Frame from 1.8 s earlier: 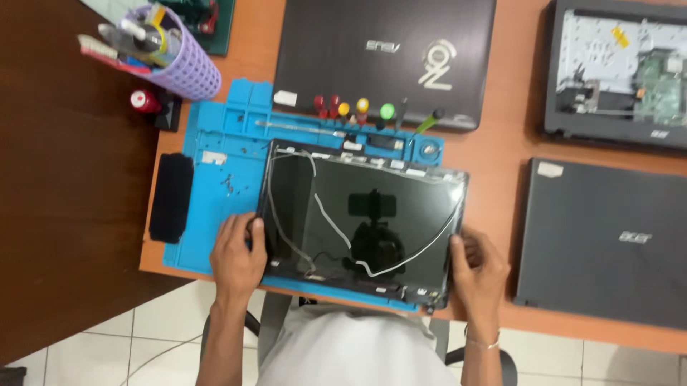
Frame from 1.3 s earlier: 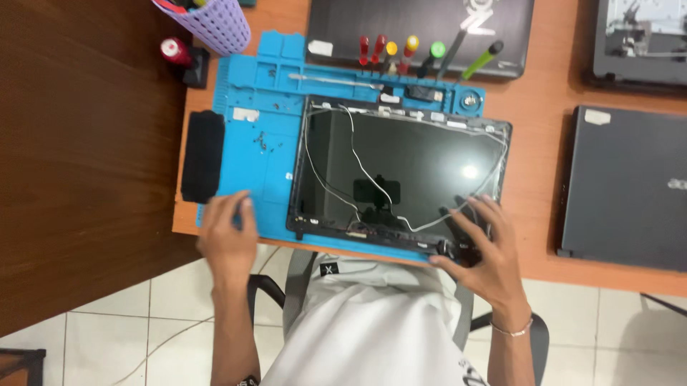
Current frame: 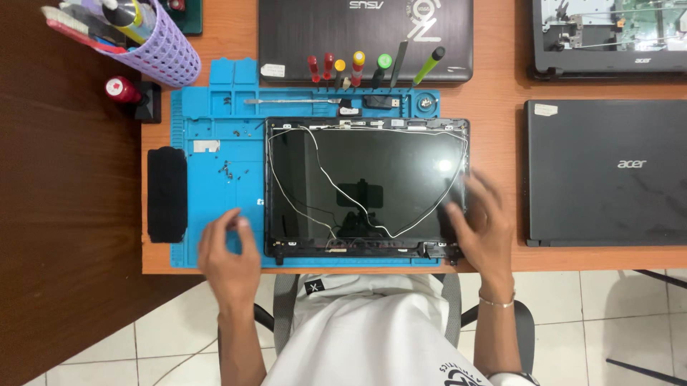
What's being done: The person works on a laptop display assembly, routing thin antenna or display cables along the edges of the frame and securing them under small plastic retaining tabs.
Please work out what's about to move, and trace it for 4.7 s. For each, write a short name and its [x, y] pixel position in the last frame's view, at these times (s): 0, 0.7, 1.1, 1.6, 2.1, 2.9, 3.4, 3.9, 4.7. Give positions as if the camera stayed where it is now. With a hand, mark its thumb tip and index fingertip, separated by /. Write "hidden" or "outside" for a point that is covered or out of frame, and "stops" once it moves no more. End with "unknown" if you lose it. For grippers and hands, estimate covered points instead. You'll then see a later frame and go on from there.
thin white display cable: [281, 189] [281, 189] [281, 189] [293, 196] [298, 200] [292, 198] [291, 206] [298, 204] [307, 212]
left hand: [243, 222]/[237, 211] [266, 200]/[259, 190] [269, 171]/[262, 159] [295, 132]/[297, 120] [286, 115]/[297, 108] [297, 114]/[292, 114] [304, 142]/[304, 137] [310, 120]/[309, 114] [312, 133]/[323, 123]
right hand: [448, 207]/[462, 178] [453, 178]/[475, 149] [422, 153]/[433, 124] [330, 130]/[328, 119] [332, 121]/[336, 118] [337, 126]/[332, 118] [340, 127]/[338, 121] [346, 129]/[339, 123] [356, 135]/[340, 127]

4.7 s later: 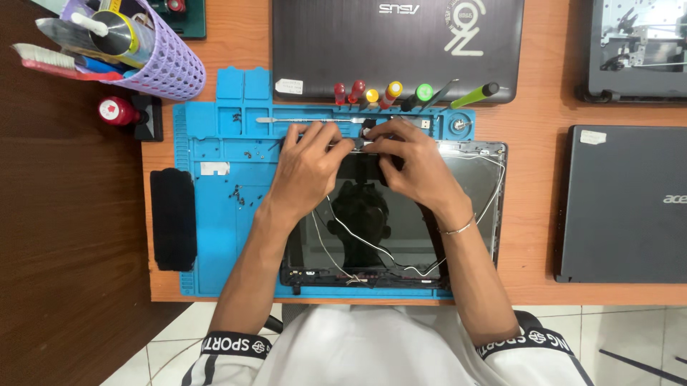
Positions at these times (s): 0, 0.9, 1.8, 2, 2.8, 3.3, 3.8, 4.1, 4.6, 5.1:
left hand: [336, 156]/[349, 146] [338, 145]/[340, 142] [325, 149]/[343, 143] [326, 150]/[340, 143] [341, 150]/[351, 146] [335, 150]/[348, 142] [339, 147]/[353, 137] [342, 149]/[347, 143] [349, 146]/[347, 143] [342, 143]/[346, 139]
right hand: [385, 160]/[368, 152] [387, 160]/[366, 152] [392, 159]/[368, 149] [390, 160]/[365, 150] [402, 157]/[367, 146] [398, 159]/[365, 148] [399, 164]/[366, 151] [402, 156]/[370, 148] [398, 162]/[367, 150] [399, 161]/[366, 147]

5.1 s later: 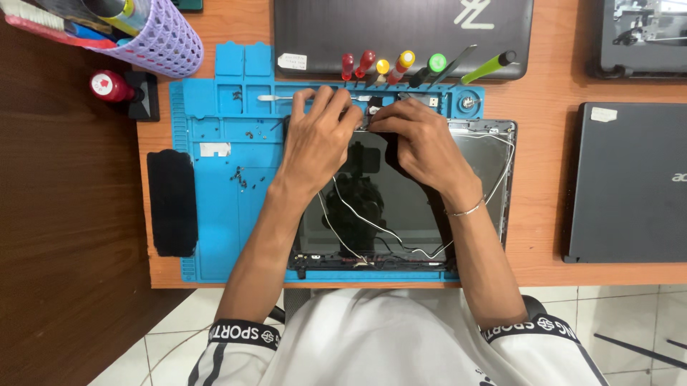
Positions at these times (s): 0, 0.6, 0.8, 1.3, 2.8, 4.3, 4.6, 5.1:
thin white display cable: [321, 202] [320, 202] [319, 200] [317, 198] [314, 199] [314, 202] [303, 202] [307, 196]
left hand: [349, 123]/[353, 118] [338, 125]/[348, 120] [334, 128]/[351, 119] [340, 119]/[344, 111] [322, 125]/[337, 116] [339, 125]/[345, 117] [317, 130]/[333, 125] [320, 118]/[324, 109]
right hand: [409, 141]/[375, 127] [410, 131]/[377, 124] [411, 138]/[375, 126] [405, 142]/[371, 127] [398, 143]/[363, 128] [409, 142]/[371, 127] [406, 143]/[367, 129] [402, 150]/[361, 127]

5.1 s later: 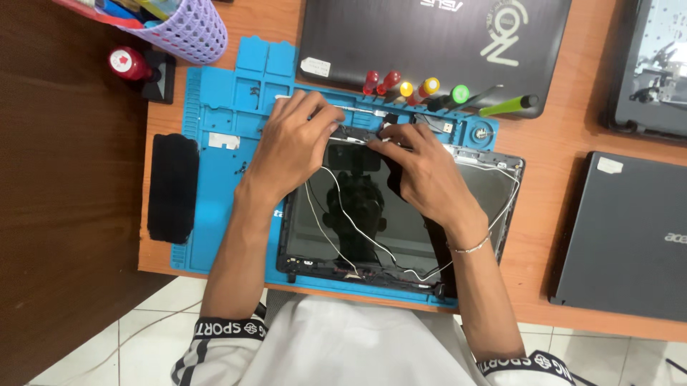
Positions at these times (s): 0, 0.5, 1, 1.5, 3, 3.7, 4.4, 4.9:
thin white display cable: [309, 200] [312, 193] [319, 197] [324, 196] [314, 187] [309, 188] [306, 187] [301, 186]
left hand: [334, 126]/[339, 119] [318, 130]/[336, 125] [353, 134]/[351, 128] [354, 129]/[356, 124] [322, 115]/[334, 111] [315, 126]/[336, 119] [315, 125]/[334, 119] [306, 117]/[315, 111]
right hand: [409, 169]/[373, 141] [404, 174]/[364, 138] [398, 176]/[362, 136] [396, 180]/[362, 140] [387, 184]/[357, 139] [381, 182]/[356, 133] [380, 183]/[354, 136] [368, 169]/[346, 127]

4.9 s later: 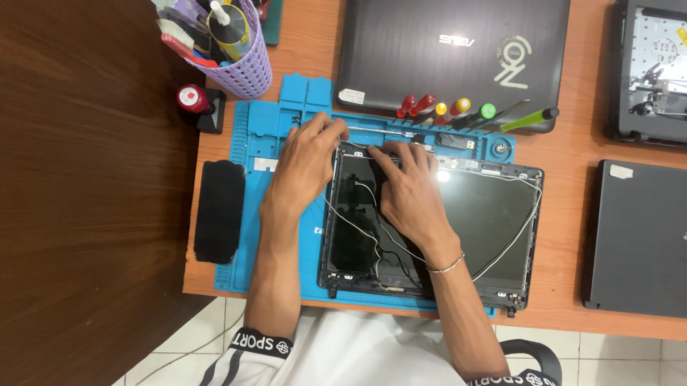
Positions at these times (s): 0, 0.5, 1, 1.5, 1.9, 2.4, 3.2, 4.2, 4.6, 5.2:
thin white display cable: [331, 206] [328, 201] [329, 201] [329, 203] [336, 199] [329, 202] [326, 202] [329, 208] [326, 219] [332, 218]
left hand: [334, 142]/[342, 136] [326, 143]/[341, 139] [323, 147]/[341, 142] [323, 156]/[343, 144] [333, 141]/[348, 129] [341, 139]/[340, 136] [329, 141]/[331, 137] [329, 145]/[333, 148] [324, 159]/[331, 152] [335, 161]/[340, 156]
right hand: [393, 187]/[372, 149] [390, 180]/[363, 145] [390, 179]/[362, 144] [386, 178]/[358, 145] [386, 180]/[360, 147] [393, 179]/[360, 146] [386, 180]/[354, 145] stops

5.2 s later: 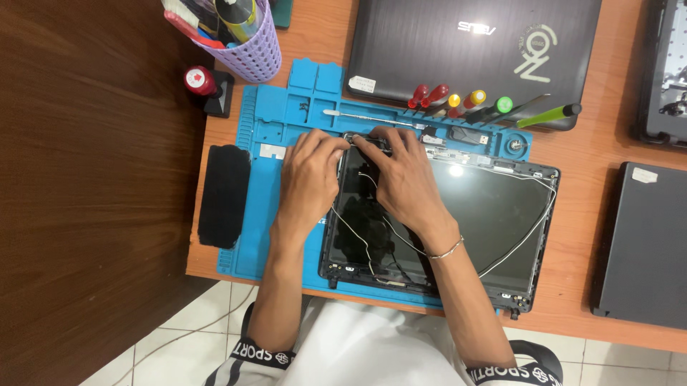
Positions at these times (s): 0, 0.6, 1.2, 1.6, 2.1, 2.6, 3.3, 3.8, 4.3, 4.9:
thin white display cable: [334, 210] [335, 212] [336, 212] [334, 219] [334, 225] [335, 230] [337, 229] [335, 232] [338, 222] [340, 237]
left hand: [340, 152]/[345, 148] [338, 150]/[345, 148] [334, 148]/[335, 142] [333, 159]/[338, 152] [333, 161]/[335, 153] [325, 188]/[334, 166] [324, 199]/[338, 175] [321, 199]/[330, 178] [324, 189]/[332, 169] [330, 195]/[334, 182]
right hand: [389, 177]/[357, 137] [389, 177]/[357, 138] [388, 176]/[356, 137] [388, 176]/[356, 137] [386, 175]/[355, 137] [381, 183]/[345, 153] [380, 186]/[342, 161] stops

